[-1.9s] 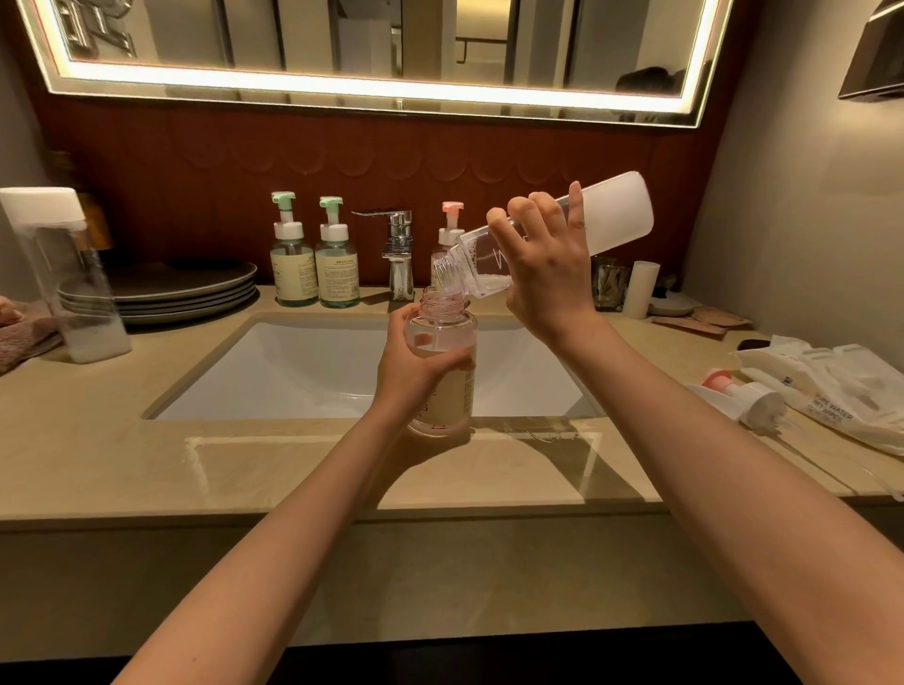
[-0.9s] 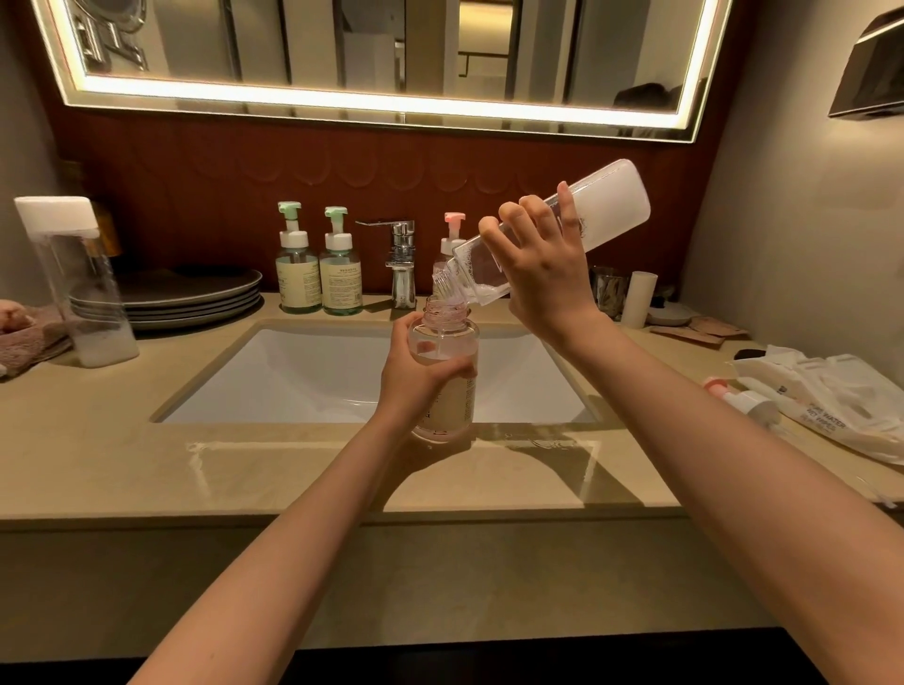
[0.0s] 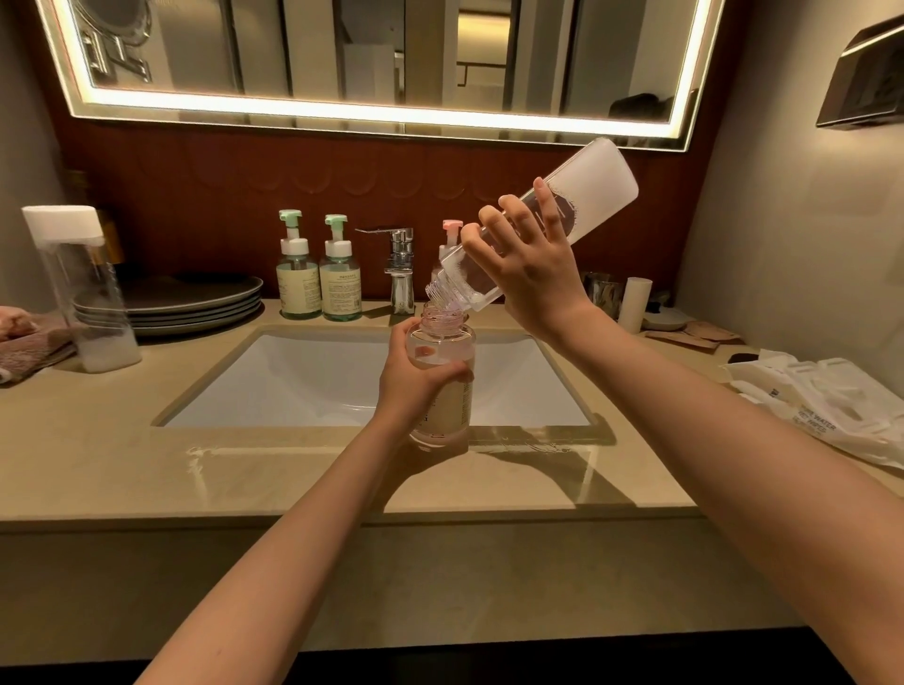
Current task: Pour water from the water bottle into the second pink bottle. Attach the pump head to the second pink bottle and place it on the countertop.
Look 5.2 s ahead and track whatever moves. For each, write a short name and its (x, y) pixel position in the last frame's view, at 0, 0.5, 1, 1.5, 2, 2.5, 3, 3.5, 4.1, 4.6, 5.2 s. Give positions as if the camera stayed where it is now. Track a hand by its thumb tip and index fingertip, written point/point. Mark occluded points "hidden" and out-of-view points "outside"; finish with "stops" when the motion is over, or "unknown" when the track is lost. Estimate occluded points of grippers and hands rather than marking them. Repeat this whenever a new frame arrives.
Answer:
tall clear water bottle: (540, 227) (545, 237) (557, 287) (653, 307) (712, 327) (742, 324) stops
pink soap bottle: (439, 381) (440, 380) (444, 377) (529, 387) (572, 386) (607, 393) (625, 394) (630, 395) (614, 401) (593, 397) (592, 401)
pink pump head: (736, 406) (736, 406) (736, 406) hidden hidden hidden (756, 407) (776, 379) (841, 242) (751, 164) (661, 283)
left hand: (464, 363)/(421, 319) (464, 362)/(420, 318) (471, 361)/(432, 318) (562, 374)/(519, 326) (608, 375)/(564, 326) (652, 383)/(599, 330) (660, 381)/(615, 329) (665, 382)/(619, 329) (650, 386)/(610, 331) (628, 388)/(589, 329) (631, 384)/(590, 329)
right hand: (498, 277)/(478, 236) (514, 285)/(487, 237) (519, 298)/(506, 247) (579, 316)/(620, 275) (621, 323)/(677, 301) (627, 336)/(686, 303) (709, 377)/(712, 355) (721, 384)/(741, 360) (719, 219)/(763, 187) (665, 144)/(719, 118) (598, 270)/(639, 242)

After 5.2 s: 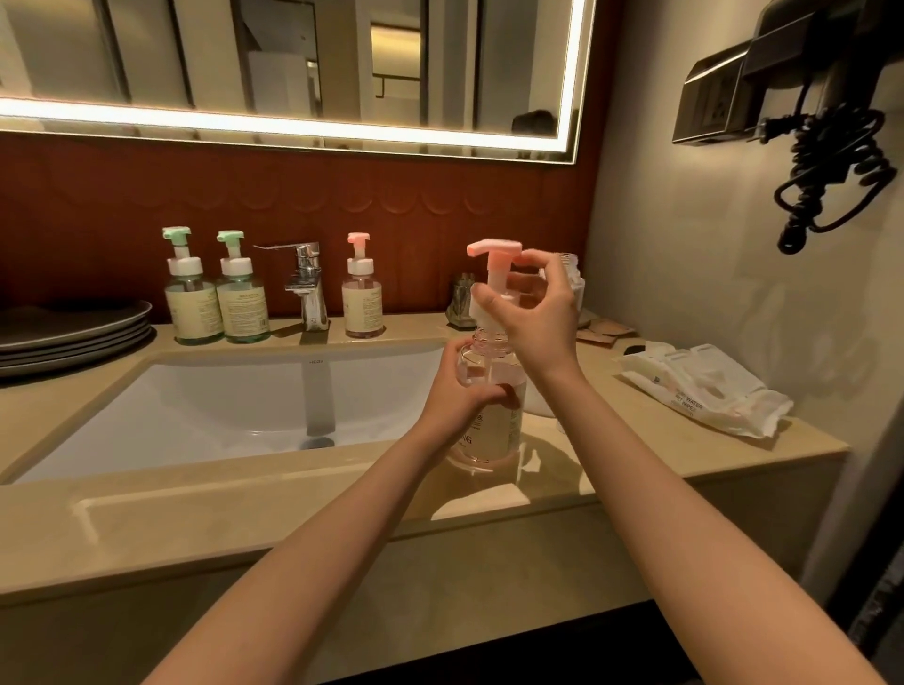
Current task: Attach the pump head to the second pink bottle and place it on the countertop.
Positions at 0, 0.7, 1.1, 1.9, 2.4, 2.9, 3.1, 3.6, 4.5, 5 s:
pink pump head: (496, 294) (494, 319) stops
right hand: (477, 279)/(514, 252) (488, 334)/(486, 320) (495, 364)/(488, 323) (513, 332)/(501, 315) (517, 323)/(520, 299) (482, 329)/(504, 300) (476, 330)/(506, 297) (477, 329)/(511, 304) (505, 317)/(527, 289) (471, 333)/(508, 296)

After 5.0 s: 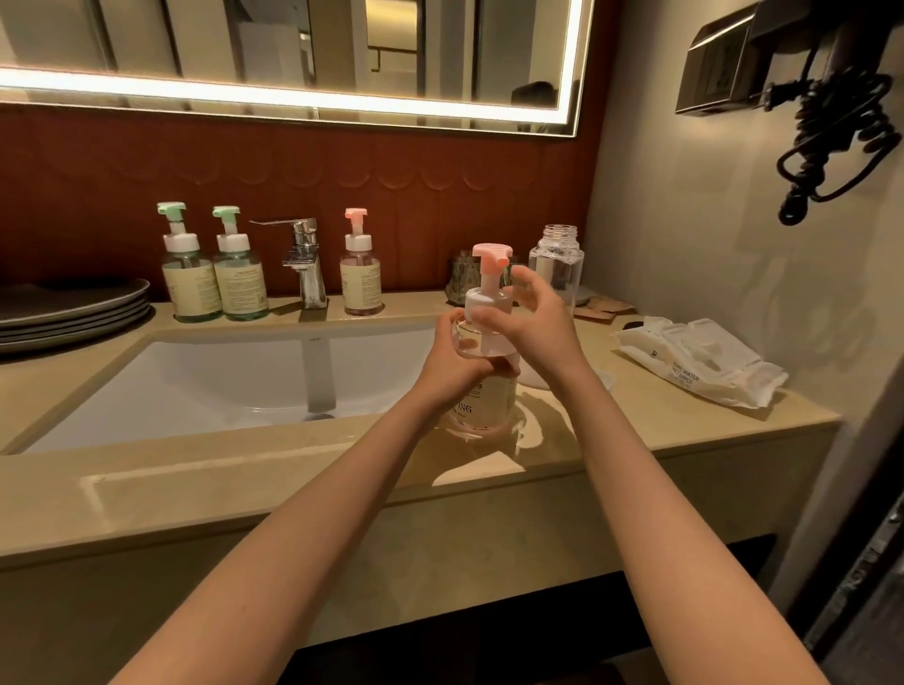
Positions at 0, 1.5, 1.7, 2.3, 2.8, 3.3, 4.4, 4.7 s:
pink soap bottle: (483, 379) (413, 314) (413, 298) (410, 282) stops
pink pump head: (489, 292) (416, 247) (414, 235) (408, 237) (409, 236) (409, 232) stops
white bottle cap: (605, 383) (605, 383) (605, 383) (605, 383) (605, 383) (605, 383) (605, 383) (587, 399)
left hand: (512, 365)/(471, 309) (448, 292)/(403, 273) (442, 278)/(399, 258) (433, 276)/(396, 254) (411, 282)/(381, 252) (407, 283)/(389, 263) (539, 321)/(514, 289) (578, 314)/(528, 274)
right hand: (470, 304)/(507, 267) (415, 329)/(437, 307) (408, 307)/(436, 293) (407, 290)/(423, 279) (417, 285)/(424, 279) (411, 282)/(432, 272) (547, 329)/(534, 337) (556, 387)/(584, 346)

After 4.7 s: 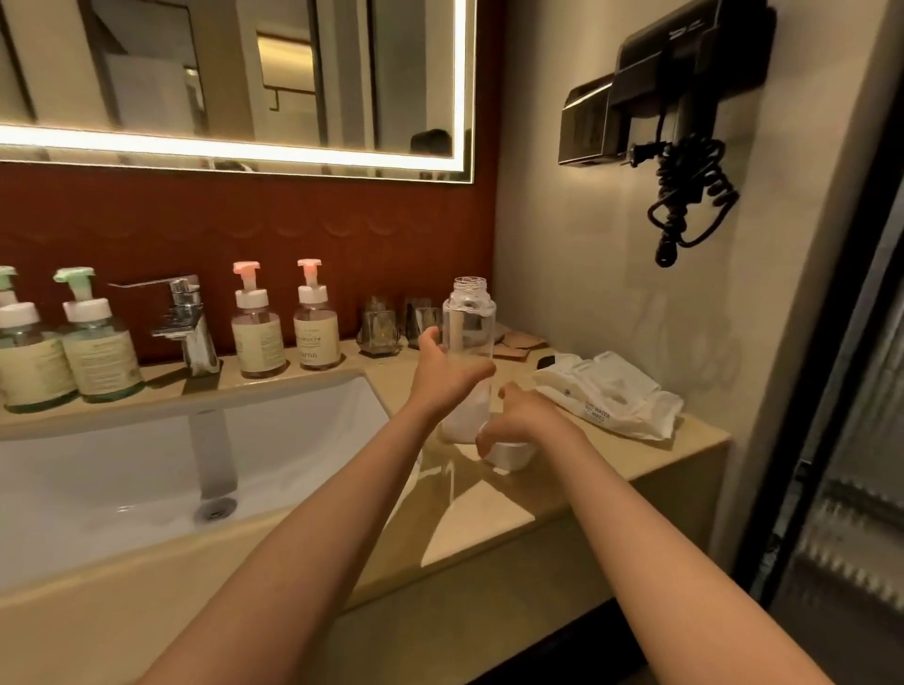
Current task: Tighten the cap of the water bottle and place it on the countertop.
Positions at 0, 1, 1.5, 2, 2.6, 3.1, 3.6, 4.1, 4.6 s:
tall clear water bottle: (468, 360) (446, 377) stops
white bottle cap: (510, 449) (481, 242) (442, 288) stops
left hand: (491, 366)/(437, 326) (476, 371)/(434, 331) (471, 370)/(431, 328) (474, 370)/(433, 329) (472, 370)/(432, 329) (465, 376)/(434, 335) (456, 384)/(445, 342) stops
right hand: (477, 444)/(501, 394) (485, 233)/(507, 229) (442, 279)/(460, 242) (419, 290)/(452, 267) (437, 288)/(443, 272) (434, 286)/(452, 266) (448, 290)/(445, 271) (419, 287)/(428, 274) (414, 281)/(436, 263)

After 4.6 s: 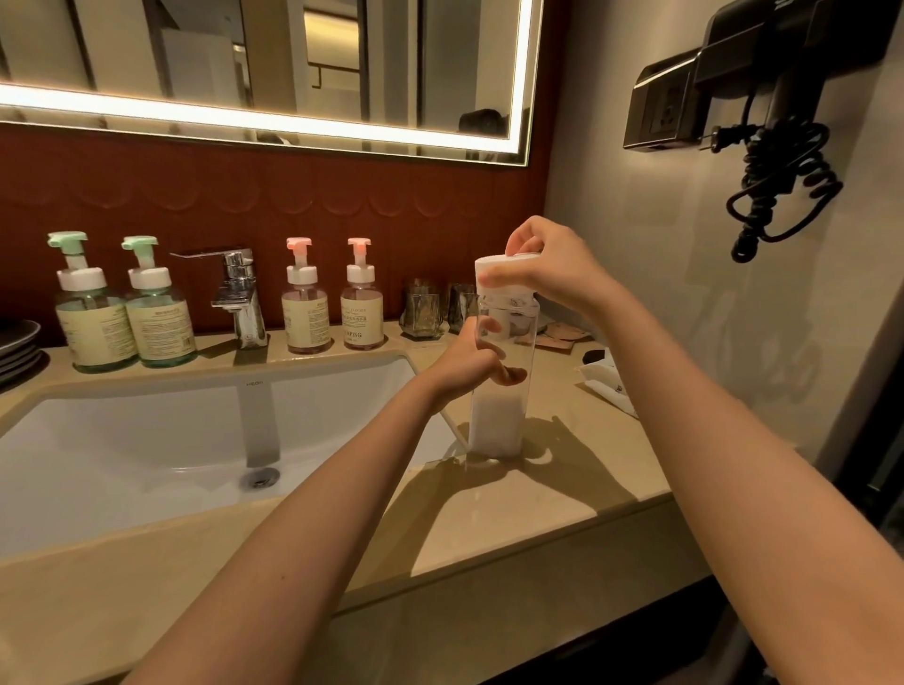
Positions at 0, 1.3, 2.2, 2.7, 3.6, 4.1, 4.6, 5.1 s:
tall clear water bottle: (501, 371) (500, 373) (494, 370) (496, 371) (493, 371) (503, 334) (517, 314) (520, 305)
white bottle cap: (506, 274) (498, 278) (493, 278) (497, 280) (494, 279) (505, 255) (512, 252) (526, 249)
left hand: (512, 378)/(500, 332) (519, 373)/(494, 329) (518, 368)/(487, 324) (522, 369)/(488, 324) (529, 362)/(473, 323) (530, 324)/(487, 293) (541, 307)/(497, 280) (515, 322)/(498, 284)
right hand: (479, 265)/(501, 247) (491, 282)/(472, 251) (468, 286)/(498, 221) (468, 286)/(502, 238) (470, 283)/(514, 263) (522, 323)/(522, 301) (528, 305)/(529, 286) (530, 312)/(538, 292)

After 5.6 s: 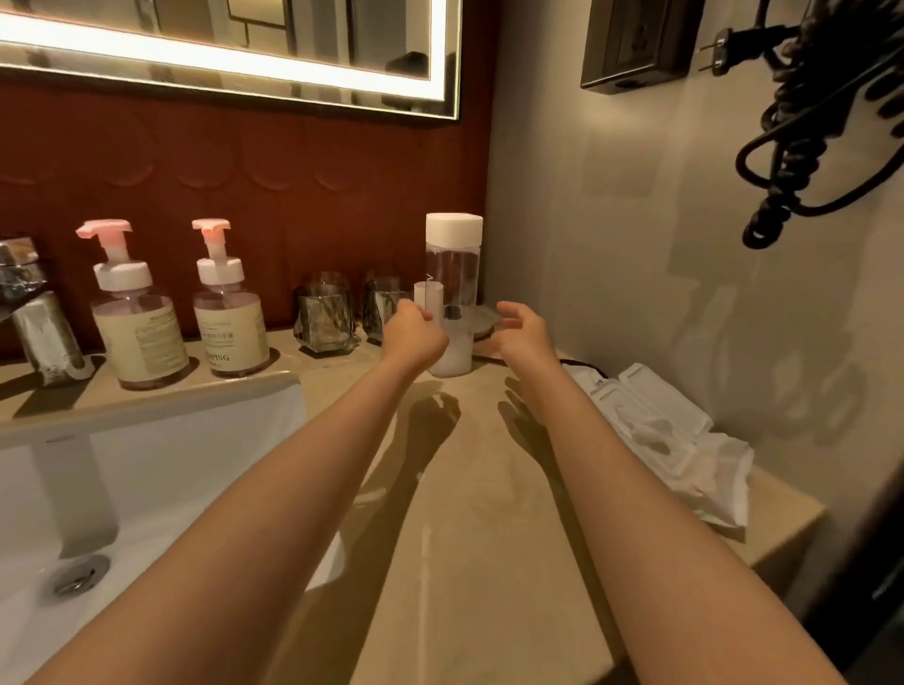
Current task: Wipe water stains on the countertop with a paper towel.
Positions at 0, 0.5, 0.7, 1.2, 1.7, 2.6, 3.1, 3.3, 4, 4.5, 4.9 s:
white paper towel: hidden (630, 406) (646, 414) (584, 386) (450, 411) (368, 424) (369, 410) (367, 417) (390, 427) (464, 395) (397, 473)
left hand: (433, 340)/(425, 316) (602, 420)/(607, 394) (609, 432)/(605, 392) (541, 325)/(535, 314) (451, 372)/(454, 381) (369, 370)/(375, 370) (356, 388)/(362, 363) (334, 360)/(346, 361) (360, 383)/(364, 377) (423, 321)/(446, 348) (354, 434)/(352, 395)
right hand: (495, 341)/(497, 303) (643, 417)/(631, 406) (660, 421)/(651, 423) (613, 366)/(612, 365) (445, 379)/(448, 377) (393, 398)/(407, 378) (380, 392)/(370, 375) (414, 364)/(400, 354) (431, 382)/(424, 371) (444, 319)/(445, 319) (463, 404)/(438, 404)

